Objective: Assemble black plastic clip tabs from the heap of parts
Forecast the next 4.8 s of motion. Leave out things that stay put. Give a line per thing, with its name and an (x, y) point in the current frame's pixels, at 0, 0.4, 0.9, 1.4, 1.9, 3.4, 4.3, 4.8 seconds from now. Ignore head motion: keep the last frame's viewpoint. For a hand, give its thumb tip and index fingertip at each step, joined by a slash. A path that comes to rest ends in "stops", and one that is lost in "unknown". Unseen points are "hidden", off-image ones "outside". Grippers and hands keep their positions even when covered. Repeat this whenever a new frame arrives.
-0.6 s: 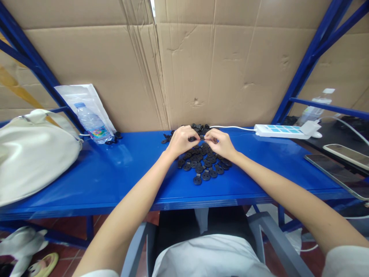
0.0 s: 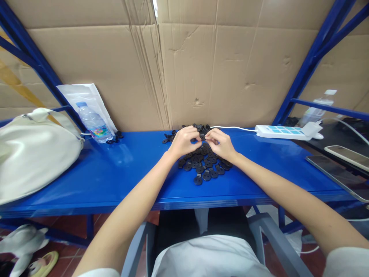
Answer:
left hand: (200, 139)/(198, 143) (199, 139)/(199, 143) (200, 139)/(200, 140) (200, 139)/(200, 138) (201, 138)/(200, 139) (201, 136)/(201, 138) stops

